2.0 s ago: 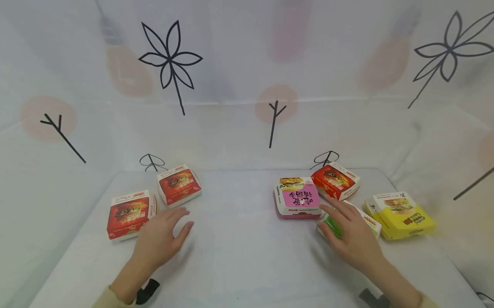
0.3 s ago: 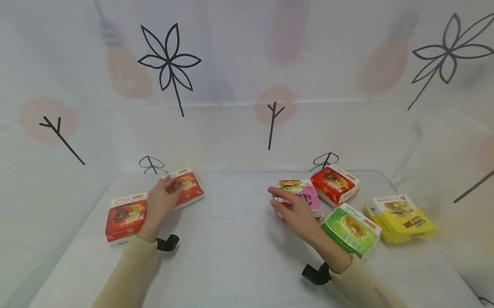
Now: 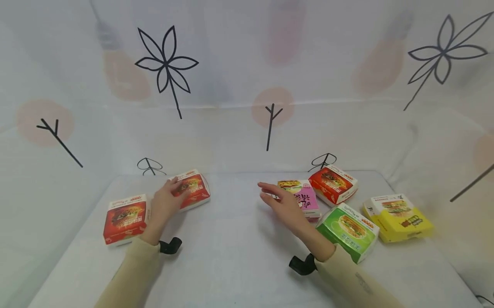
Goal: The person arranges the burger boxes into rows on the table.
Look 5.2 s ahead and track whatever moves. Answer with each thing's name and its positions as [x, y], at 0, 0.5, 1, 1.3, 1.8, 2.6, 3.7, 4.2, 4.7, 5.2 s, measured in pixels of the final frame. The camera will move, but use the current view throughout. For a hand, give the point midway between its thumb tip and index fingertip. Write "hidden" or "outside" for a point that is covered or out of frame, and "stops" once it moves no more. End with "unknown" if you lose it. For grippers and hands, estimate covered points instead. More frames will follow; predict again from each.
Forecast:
red and white burger box: [190, 190] [204, 192] [216, 194] stops
left hand: [191, 186] [206, 189] [219, 191] [220, 191] [216, 191] [209, 192] [214, 196] [205, 192] [213, 197] [215, 198]
right hand: [266, 190] [252, 186] [237, 182] [234, 179] [233, 183] [240, 189] [235, 194] [240, 194] [237, 195] [235, 197]

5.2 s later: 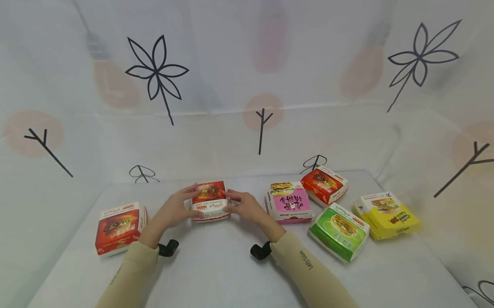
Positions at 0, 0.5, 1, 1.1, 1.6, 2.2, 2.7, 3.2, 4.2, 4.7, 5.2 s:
red and white burger box: [210, 201] [211, 197] [213, 191] stops
red and white burger box: [120, 228] [120, 228] [120, 228] [120, 228] [120, 228] [120, 228] [122, 228] [126, 229] [171, 233] [194, 235] [211, 234]
left hand: [209, 203] [211, 200] [212, 194] [212, 193] [212, 191] [188, 194] [125, 211] [119, 218] [167, 224] [191, 224] [208, 223]
right hand: [229, 201] [230, 197] [231, 191] [231, 190] [231, 188] [232, 189] [232, 189] [232, 189] [233, 193] [236, 196] [232, 206]

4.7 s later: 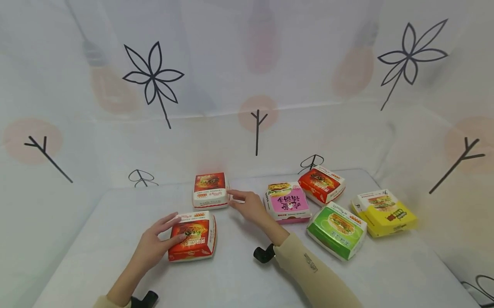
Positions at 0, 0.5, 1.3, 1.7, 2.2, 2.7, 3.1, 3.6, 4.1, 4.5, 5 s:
red and white burger box: [192, 236] [209, 235] [214, 234] [212, 233] [211, 237] [211, 237] [212, 235] [210, 233] [211, 235] stops
left hand: [189, 226] [207, 225] [213, 231] [207, 232] [206, 235] [209, 235] [210, 234] [200, 232] [199, 232] [203, 232] [208, 233]
right hand: [233, 197] [230, 207] [229, 217] [236, 220] [237, 228] [231, 227] [230, 230] [237, 225] [239, 226] [236, 228] [231, 234]

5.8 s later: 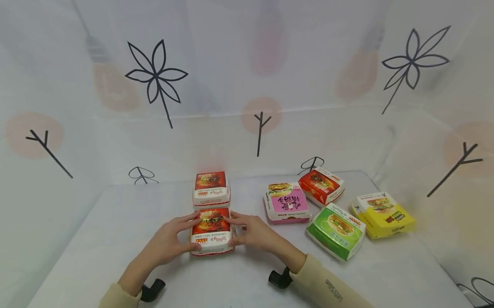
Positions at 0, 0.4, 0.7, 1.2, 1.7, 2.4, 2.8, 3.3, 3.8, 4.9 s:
left hand: [209, 233] [210, 233] [209, 229] [209, 229] [208, 228] [209, 228] [209, 228] [209, 228] [208, 229] [207, 223]
right hand: [231, 231] [230, 229] [229, 225] [228, 224] [228, 224] [245, 206] [280, 177] [307, 178] [304, 186] [298, 190]

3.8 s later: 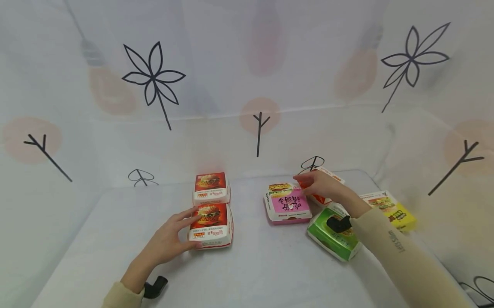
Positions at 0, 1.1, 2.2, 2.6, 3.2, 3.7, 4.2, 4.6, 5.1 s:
pink burger box: [288, 203] [283, 201] [265, 194] [260, 194] [259, 194] [262, 196] stops
left hand: [208, 231] [207, 225] [238, 186] [252, 189] [258, 191] [262, 190] [264, 186] [262, 197] [260, 202]
right hand: [304, 186] [298, 190] [281, 184] [276, 183] [280, 181] [276, 182] [272, 186] [274, 186] [278, 186]

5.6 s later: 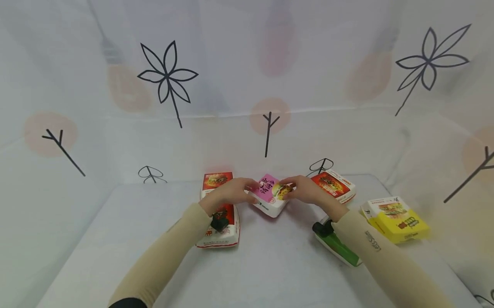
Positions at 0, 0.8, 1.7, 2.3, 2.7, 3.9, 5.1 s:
right hand: [288, 191] [280, 188] [335, 193] [366, 226] [366, 230] [358, 222] [357, 224]

